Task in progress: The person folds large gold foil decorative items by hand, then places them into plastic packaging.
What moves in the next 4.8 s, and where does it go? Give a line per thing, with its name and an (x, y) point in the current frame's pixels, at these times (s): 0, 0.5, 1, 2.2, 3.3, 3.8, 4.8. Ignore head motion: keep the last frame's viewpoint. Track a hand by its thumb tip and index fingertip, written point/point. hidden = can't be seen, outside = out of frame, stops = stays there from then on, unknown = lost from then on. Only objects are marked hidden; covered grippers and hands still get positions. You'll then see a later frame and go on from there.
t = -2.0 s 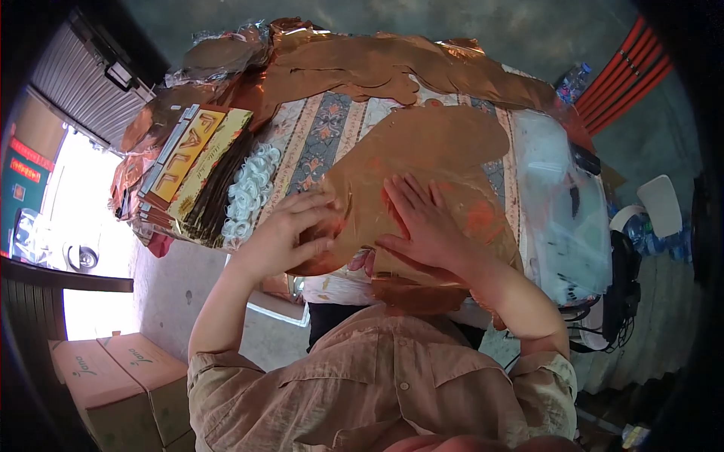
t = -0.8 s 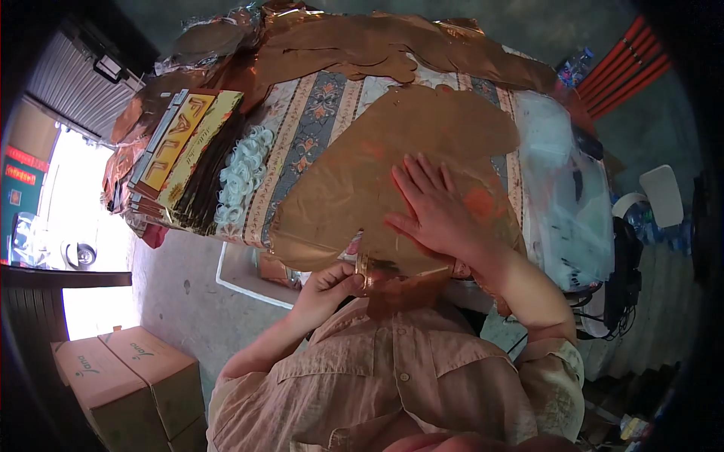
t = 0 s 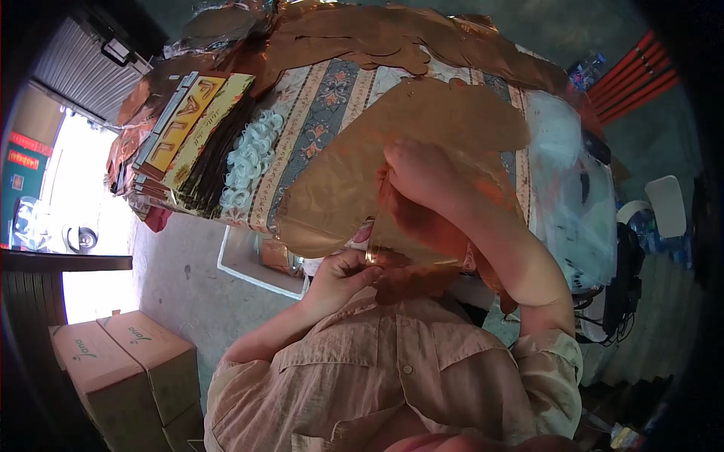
left hand: (377, 272)/(379, 273) (376, 270)/(382, 270) (370, 268)/(379, 267) (368, 266)/(374, 269) (365, 261)/(376, 263) (362, 259)/(372, 264) (368, 261)/(376, 265)
right hand: (388, 171)/(397, 165) (562, 146)/(551, 142) (511, 345)/(514, 338) (428, 183)/(426, 142) (425, 180)/(424, 139) (399, 154)/(399, 125) (402, 141)/(404, 115)

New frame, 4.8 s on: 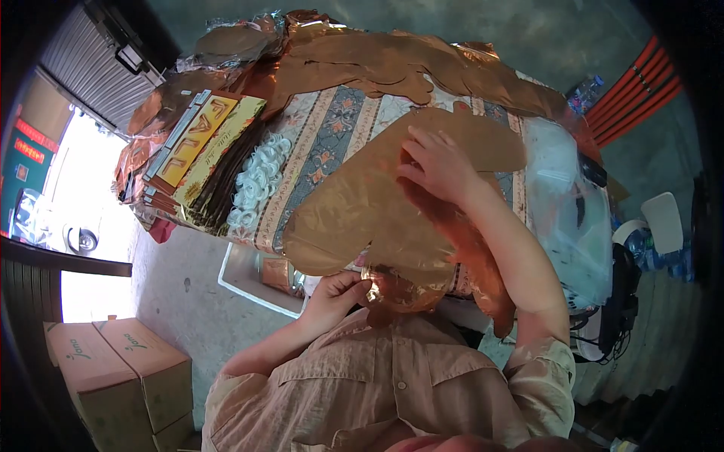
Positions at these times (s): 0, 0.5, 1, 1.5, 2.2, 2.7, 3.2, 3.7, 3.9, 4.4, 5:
large gold foil balloon: (404, 206) (395, 206) (403, 205) (411, 206) (418, 208) (412, 203) (408, 204) (405, 206) (405, 207) (408, 204) (427, 201)
left hand: (368, 284)/(376, 288) (369, 283)/(378, 286) (370, 283)/(376, 289) (372, 284)/(377, 291) (392, 181)/(394, 168) (383, 162)/(391, 146) (384, 151)/(395, 135) (384, 150)/(391, 136) (385, 151)/(389, 134) (384, 149)/(390, 132) (441, 145)/(445, 138)
right hand: (404, 169)/(407, 144) (400, 170)/(404, 144) (403, 173)/(409, 148) (413, 182)/(419, 151) (413, 190)/(421, 156) (401, 195)/(405, 160) (402, 195)/(407, 160) (400, 194)/(405, 159) stops

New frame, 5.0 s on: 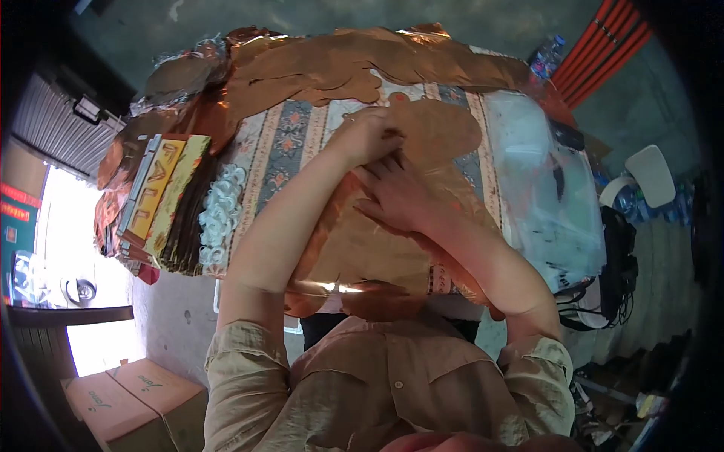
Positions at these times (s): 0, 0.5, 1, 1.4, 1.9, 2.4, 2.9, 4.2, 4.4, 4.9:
large gold foil balloon: (390, 203) (394, 201) (400, 207) (401, 203) (406, 204) (407, 211) (403, 209) (382, 211) stops
left hand: (397, 142)/(400, 133) (401, 150)/(401, 135) (401, 150)/(402, 135) (402, 150)/(405, 132) (415, 161)/(417, 149) (414, 162)/(418, 150) (415, 161)/(417, 150) (400, 159)/(402, 153) stops
right hand: (357, 205)/(357, 165) (382, 238)/(382, 195) (393, 279)/(392, 234) (392, 279)/(392, 234) (395, 278)/(392, 234) (479, 247)/(489, 217) (492, 240)/(503, 229) (397, 230)/(412, 175) (398, 229)/(412, 177) (398, 209)/(417, 165)

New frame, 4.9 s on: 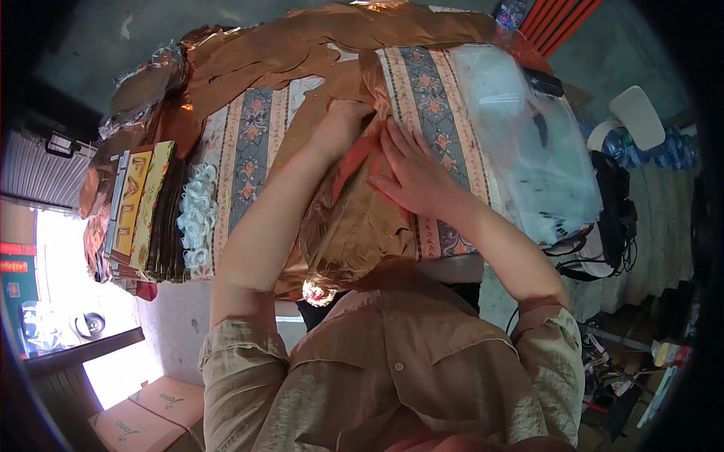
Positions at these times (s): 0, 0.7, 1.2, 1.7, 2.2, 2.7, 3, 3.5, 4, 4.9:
large gold foil balloon: (356, 186) (345, 177) (348, 176) (351, 169) (343, 181) (338, 188) (330, 197) (331, 197) (357, 188) (361, 177)
left hand: (370, 124)/(368, 122) (326, 72)/(330, 66) (381, 100)/(383, 92) (370, 66)/(368, 56) (356, 124)/(357, 115) (381, 259)/(391, 247) (281, 264)/(271, 249) (261, 267)/(244, 249) (321, 292)/(315, 250) (347, 220)/(344, 177)

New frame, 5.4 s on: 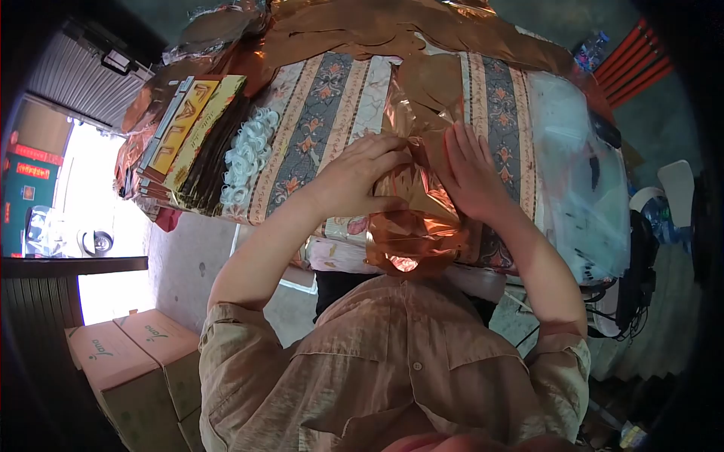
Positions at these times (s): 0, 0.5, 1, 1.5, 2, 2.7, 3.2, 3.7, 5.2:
large gold foil balloon: (422, 167) (422, 164) (422, 173) (421, 179) (421, 187) (423, 195) (422, 187) (423, 125) (421, 126)
left hand: (397, 203)/(409, 159) (397, 203)/(409, 158) (388, 266)/(403, 230) (368, 274)/(390, 247) (361, 252)/(371, 228) (371, 228)/(394, 215) (378, 204)/(385, 194) (395, 150)/(393, 148) (390, 178)/(397, 166)
right hand: (443, 168)/(452, 126) (424, 163)/(422, 117) (416, 177)/(409, 135) (414, 177)/(408, 136) (415, 196)/(407, 152) (423, 204)/(413, 160) (452, 225)/(431, 201) (447, 151)/(452, 160) (437, 180)/(445, 137)

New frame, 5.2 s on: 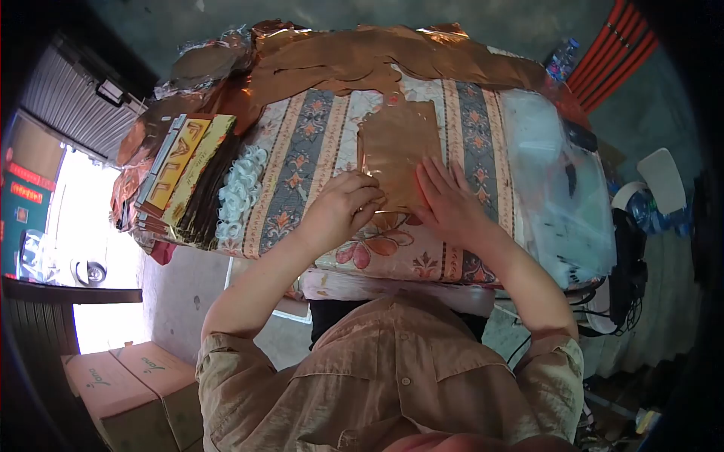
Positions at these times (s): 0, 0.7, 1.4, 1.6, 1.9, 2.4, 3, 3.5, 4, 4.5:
left hand: (373, 208)/(379, 196) (354, 186)/(362, 174) (368, 189)/(363, 140) (369, 193)/(366, 143) (370, 195)/(368, 144) (370, 194)/(367, 144) (369, 192)/(368, 153) (368, 190)/(370, 163) (371, 200)/(372, 162) (369, 205)/(373, 162)
right hand: (418, 206)/(422, 165) (416, 208)/(423, 165) (418, 208)/(421, 165) (417, 209)/(421, 164) (453, 175)/(450, 147) (446, 185)/(443, 159) (430, 179)/(437, 158) (431, 180)/(438, 155) (432, 181)/(437, 155) (431, 172)/(437, 135)

